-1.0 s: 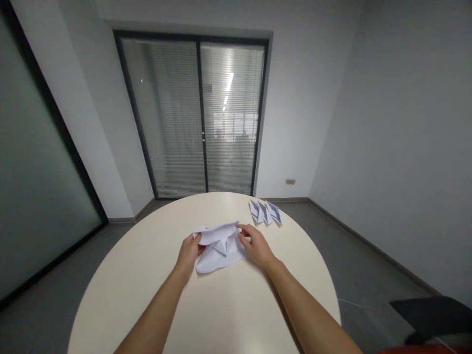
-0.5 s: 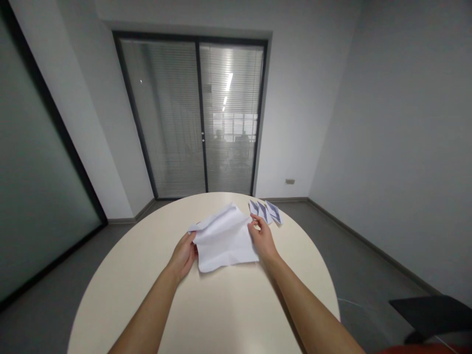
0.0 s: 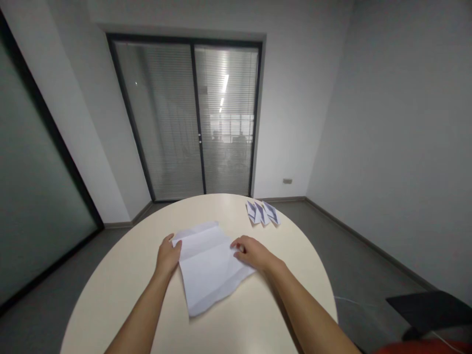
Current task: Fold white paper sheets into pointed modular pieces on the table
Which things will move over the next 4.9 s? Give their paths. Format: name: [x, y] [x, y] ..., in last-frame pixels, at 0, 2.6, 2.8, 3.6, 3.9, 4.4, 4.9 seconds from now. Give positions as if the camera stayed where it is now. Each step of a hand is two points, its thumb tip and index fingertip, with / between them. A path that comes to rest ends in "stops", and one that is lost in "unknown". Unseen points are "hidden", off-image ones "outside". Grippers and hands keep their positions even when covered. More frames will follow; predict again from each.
white folded paper sheet: [210, 267] [191, 281] stops
white folded paper sheet: [252, 213] [255, 211] [248, 234] [232, 228] [222, 237] [209, 240] [211, 244]
left hand: [181, 241]/[177, 234] [249, 226]/[246, 228] [239, 235]/[231, 237] unknown

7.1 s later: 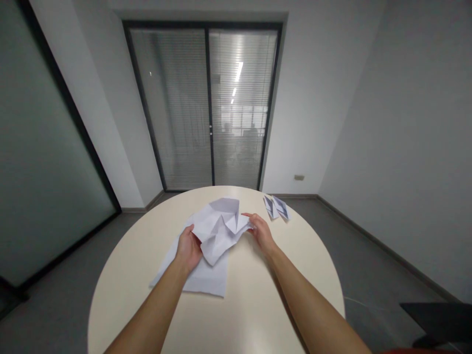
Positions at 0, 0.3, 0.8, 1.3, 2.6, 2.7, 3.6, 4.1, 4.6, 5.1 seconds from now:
white folded paper sheet: [221, 230] [220, 231] [219, 232] [207, 240] [205, 246] [206, 246] [208, 240] [217, 244] [213, 245] [213, 245]
white folded paper sheet: [270, 207] [270, 207] [270, 207] [270, 207] [270, 207] [270, 207] [270, 207] [270, 207] [270, 207] [258, 209]
right hand: [249, 219]/[250, 222] [238, 231]/[239, 216] [242, 224]/[238, 225] [226, 241]/[226, 231] [231, 241]/[224, 229] [228, 243]/[222, 234] [229, 241]/[230, 229] [246, 226]/[246, 216] [256, 220]/[254, 213] [267, 215]/[265, 212]

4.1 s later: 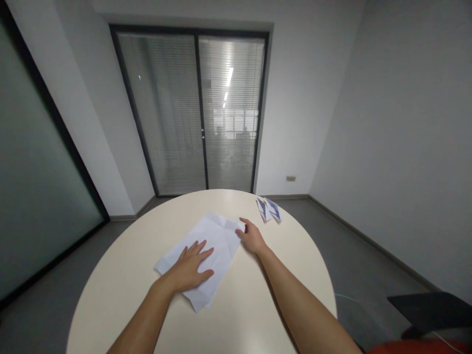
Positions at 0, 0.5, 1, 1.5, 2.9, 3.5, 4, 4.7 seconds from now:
white folded paper sheet: [263, 209] [263, 209] [249, 213] [219, 247] [216, 242] [220, 249] [220, 247] [208, 236]
left hand: [211, 272]/[212, 249] [211, 264]/[209, 246] [202, 241]/[202, 232] [208, 236]/[201, 222] [204, 234]/[203, 237] [209, 244]/[210, 235] [218, 245]/[214, 233] [190, 226]/[194, 226]
right hand: [237, 231]/[238, 221] [248, 224]/[246, 217] [259, 219]/[257, 216] [234, 222]/[235, 222] unknown

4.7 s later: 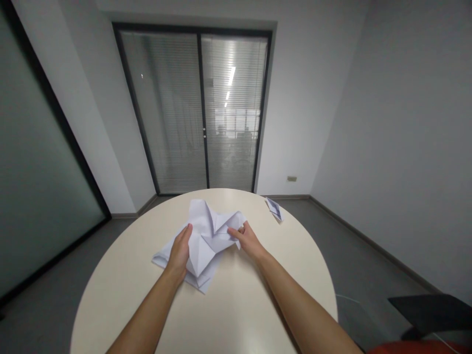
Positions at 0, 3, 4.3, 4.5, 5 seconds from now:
white folded paper sheet: [211, 235] [219, 233] [219, 238] [176, 250] [176, 250]
white folded paper sheet: [274, 208] [274, 208] [274, 208] [274, 208] [258, 195]
left hand: [193, 225]/[197, 224] [195, 232]/[187, 225] [207, 248]/[197, 232] [197, 247]/[189, 232] [192, 236]/[188, 227]
right hand: [229, 228]/[232, 215] [203, 257]/[213, 240] [220, 272]/[209, 269] [244, 215]/[241, 208] [271, 205]/[268, 207]

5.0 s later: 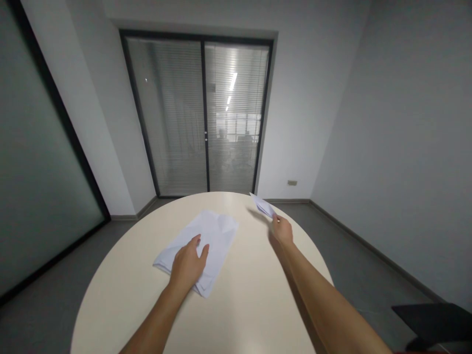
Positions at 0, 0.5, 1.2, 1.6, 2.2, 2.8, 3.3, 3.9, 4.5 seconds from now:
white folded paper sheet: [263, 206] [213, 232] [216, 233] [213, 232] [210, 234] [216, 231] [218, 226] [229, 238] [225, 223]
left hand: [205, 245]/[200, 236] [201, 231]/[195, 222] [205, 228]/[205, 230] [192, 227]/[201, 229] [207, 235]/[206, 230] [207, 238]/[207, 232] [203, 239]/[204, 233] [213, 237]/[213, 233] [201, 228]/[201, 221]
right hand: [275, 216]/[272, 218] [231, 237]/[224, 229] [237, 231]/[237, 232] [239, 231]/[241, 235] [228, 246]/[221, 246] [231, 239]/[230, 240] [252, 218]/[253, 221] unknown

